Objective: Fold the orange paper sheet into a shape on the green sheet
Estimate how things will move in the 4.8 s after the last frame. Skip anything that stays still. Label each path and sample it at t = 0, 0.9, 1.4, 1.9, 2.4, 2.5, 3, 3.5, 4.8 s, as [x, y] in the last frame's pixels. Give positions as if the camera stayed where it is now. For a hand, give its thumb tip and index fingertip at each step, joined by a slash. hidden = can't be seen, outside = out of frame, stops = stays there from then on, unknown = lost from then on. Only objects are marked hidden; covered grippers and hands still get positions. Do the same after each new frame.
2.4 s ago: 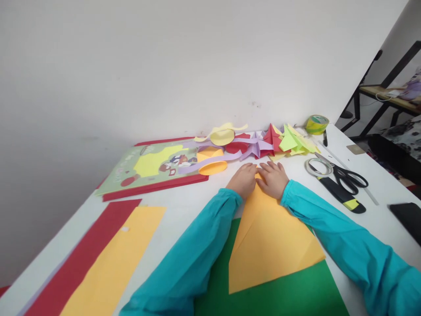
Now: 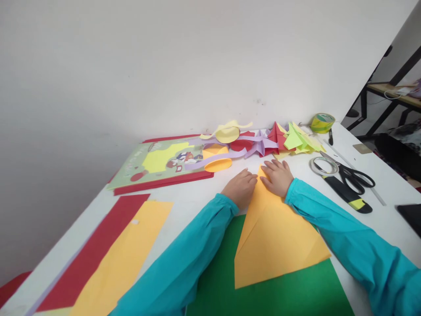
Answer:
left hand: [252, 186]/[258, 184] [245, 204]/[253, 204] [243, 207]/[253, 206] [244, 209]/[252, 210] [243, 213]/[251, 214] [242, 213]/[250, 213] [243, 219]/[248, 222] [239, 227]/[245, 231] [240, 259]/[233, 270]

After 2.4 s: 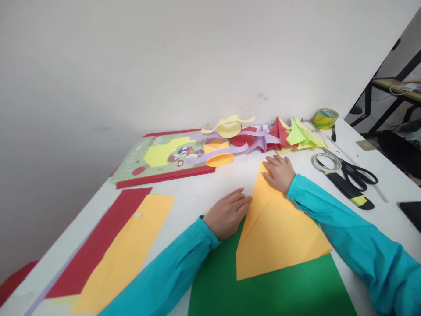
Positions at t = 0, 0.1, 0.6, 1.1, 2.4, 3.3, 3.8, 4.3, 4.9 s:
left hand: [244, 208]/[252, 208] [244, 207]/[252, 208] [244, 213]/[249, 216] [241, 221]/[246, 225] [242, 253]/[235, 262] [238, 266]/[230, 275] [243, 224]/[251, 226] [262, 189]/[261, 174] [258, 173]/[264, 161]

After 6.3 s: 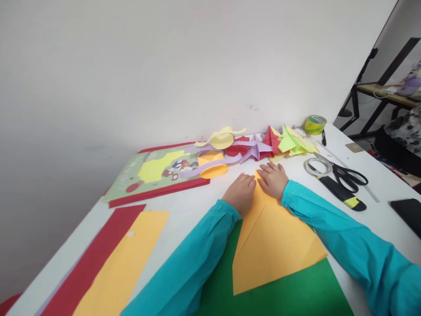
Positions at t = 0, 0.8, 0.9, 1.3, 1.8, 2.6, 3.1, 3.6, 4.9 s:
left hand: [249, 192]/[256, 184] [245, 205]/[253, 196] [244, 206]/[253, 197] [243, 211]/[253, 203] [244, 219]/[251, 212] [243, 224]/[251, 216] [242, 227]/[250, 219] [240, 237]/[248, 230] [237, 280]/[230, 285]

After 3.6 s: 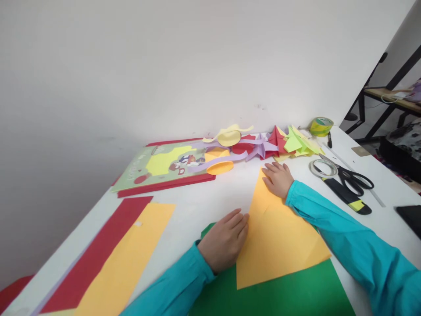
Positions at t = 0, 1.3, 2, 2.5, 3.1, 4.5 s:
left hand: [244, 233]/[252, 227] [241, 275]/[234, 280] [236, 283]/[229, 293] [235, 283]/[229, 293] [233, 282]/[228, 292] [271, 203]/[269, 193]

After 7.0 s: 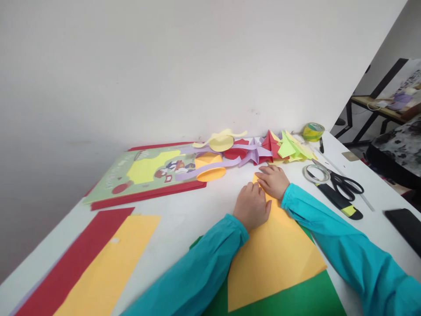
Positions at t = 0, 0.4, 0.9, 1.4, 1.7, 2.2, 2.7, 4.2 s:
left hand: [269, 201]/[264, 190] [269, 201]/[263, 190] [268, 200]/[261, 191] [269, 200]/[263, 189] [269, 200]/[264, 189] [269, 200]/[262, 188] [259, 192]/[259, 183] [259, 194]/[259, 179]

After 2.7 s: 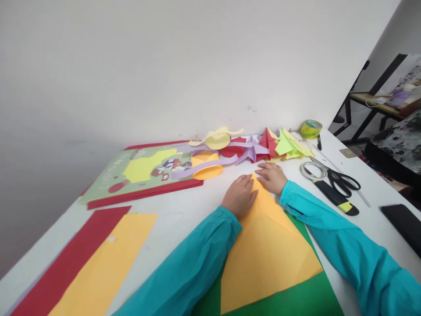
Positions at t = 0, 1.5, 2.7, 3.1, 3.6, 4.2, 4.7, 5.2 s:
folded orange paper sheet: [265, 248] [262, 250] [260, 250] [259, 249] [254, 242] stops
left hand: [256, 190]/[256, 181] [257, 192]/[256, 177] [254, 192]/[250, 180] [254, 192]/[250, 179] [249, 188]/[246, 176] stops
right hand: [257, 178]/[253, 172] [255, 181]/[252, 177] [258, 187]/[255, 187] [261, 190]/[258, 192] [259, 188]/[254, 186] [258, 190]/[255, 190] [260, 192]/[259, 196] [262, 195]/[261, 199]

